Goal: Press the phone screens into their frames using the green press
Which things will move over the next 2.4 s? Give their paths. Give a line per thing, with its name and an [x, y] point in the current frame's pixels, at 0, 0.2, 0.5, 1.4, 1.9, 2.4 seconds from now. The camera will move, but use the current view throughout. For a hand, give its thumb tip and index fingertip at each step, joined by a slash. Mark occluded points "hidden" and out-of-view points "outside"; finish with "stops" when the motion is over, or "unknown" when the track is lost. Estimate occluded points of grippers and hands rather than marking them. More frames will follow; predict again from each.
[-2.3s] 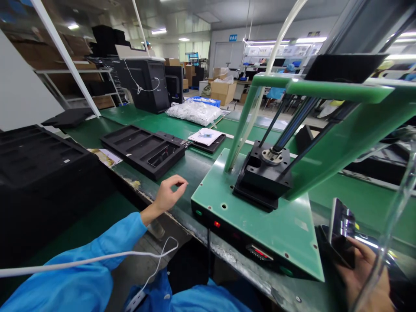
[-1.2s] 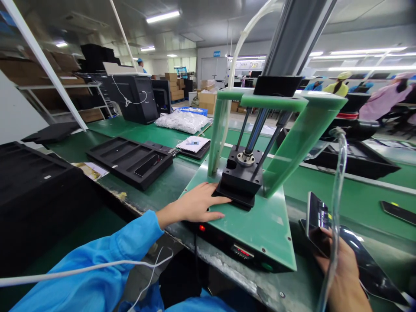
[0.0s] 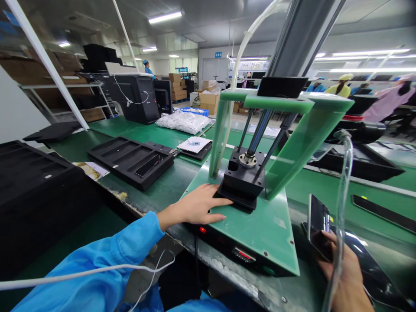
black phone with yellow film tab: hidden hidden hidden hidden [240, 201] [220, 192]
black phone with yellow film tab: [320, 226] [320, 227] [319, 227] [319, 226] [352, 231] outside
left hand: [225, 220]/[232, 203] [224, 220]/[232, 203] [225, 220]/[232, 203] [223, 219]/[230, 202] [235, 212]/[236, 194] [210, 201]/[214, 195]
right hand: [319, 233]/[324, 231] [318, 233]/[323, 230] [317, 232]/[322, 229] [316, 231]/[323, 230] [352, 246]/[350, 242] [320, 288]/[308, 254]

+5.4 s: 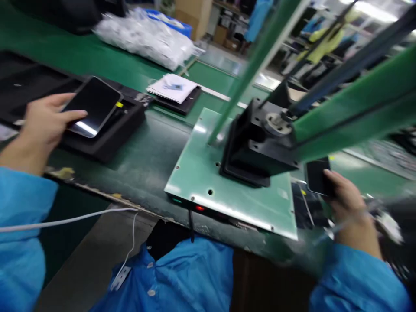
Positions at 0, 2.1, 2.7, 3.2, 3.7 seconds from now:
black phone with yellow film tab: [92, 107] [264, 222] [276, 221] [279, 229] [280, 228]
left hand: [96, 112]/[81, 95] [234, 206]/[234, 219] [226, 234]/[249, 249] [276, 216]/[274, 220] [274, 215]/[256, 206]

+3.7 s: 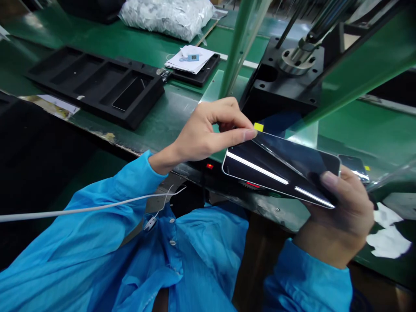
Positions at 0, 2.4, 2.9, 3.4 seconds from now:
black phone with yellow film tab: [332, 173] [332, 173] [332, 173] [369, 150]
right hand: [319, 173]/[310, 163] outside [293, 177]/[296, 167] [390, 158]/[363, 153]

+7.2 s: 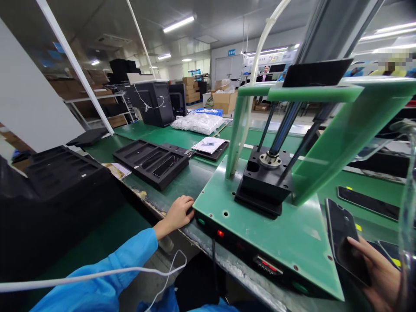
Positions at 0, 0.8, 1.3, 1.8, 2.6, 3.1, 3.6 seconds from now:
black phone with yellow film tab: hidden hidden hidden hidden [263, 188] [252, 186] [171, 188]
black phone with yellow film tab: [346, 240] [344, 239] [346, 239] [357, 241] [362, 281] outside [262, 182]
left hand: [191, 209]/[195, 208] [192, 209]/[196, 208] [190, 194]/[192, 198] [243, 235]/[248, 207] [262, 223]/[256, 196] [247, 193]/[255, 191] [160, 210]/[170, 206]
right hand: [341, 239]/[342, 232] [338, 240]/[336, 232] [339, 241]/[342, 233] [360, 241]/[367, 242] unknown

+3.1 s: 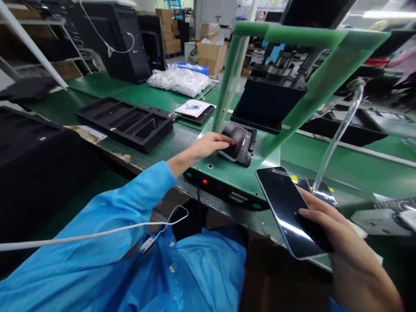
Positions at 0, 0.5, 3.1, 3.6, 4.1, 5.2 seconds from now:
black phone with yellow film tab: [234, 140] [159, 145] [162, 138] [185, 149] [221, 168] [225, 170]
black phone with yellow film tab: [291, 211] [242, 138] hidden hidden hidden hidden
black phone with yellow film tab: hidden hidden [303, 190] [235, 205] [222, 199] [227, 192]
left hand: [230, 146]/[236, 145] [151, 164]/[160, 161] [169, 157]/[168, 148] unknown
right hand: [296, 206]/[288, 186] [246, 138]/[243, 139] [299, 184]/[297, 180] [253, 214]/[244, 219] [235, 200]/[240, 210] [242, 199]/[243, 202]

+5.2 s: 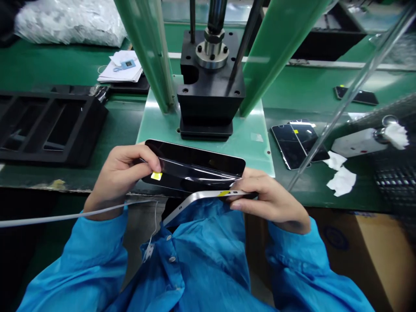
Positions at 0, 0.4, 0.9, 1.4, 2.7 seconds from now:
black phone with yellow film tab: [195, 169] [198, 172] [191, 173] [168, 182] [167, 166]
black phone with yellow film tab: [207, 206] [213, 200] [214, 197] [222, 177] [307, 221]
left hand: [160, 164]/[159, 170] [162, 161]/[173, 156] [161, 164]/[165, 155] [147, 158]/[163, 152] [137, 129]/[136, 141]
right hand: [229, 207]/[231, 207] [229, 204]/[236, 208] [226, 201]/[234, 208] [229, 190]/[235, 196] [267, 209]/[265, 222]

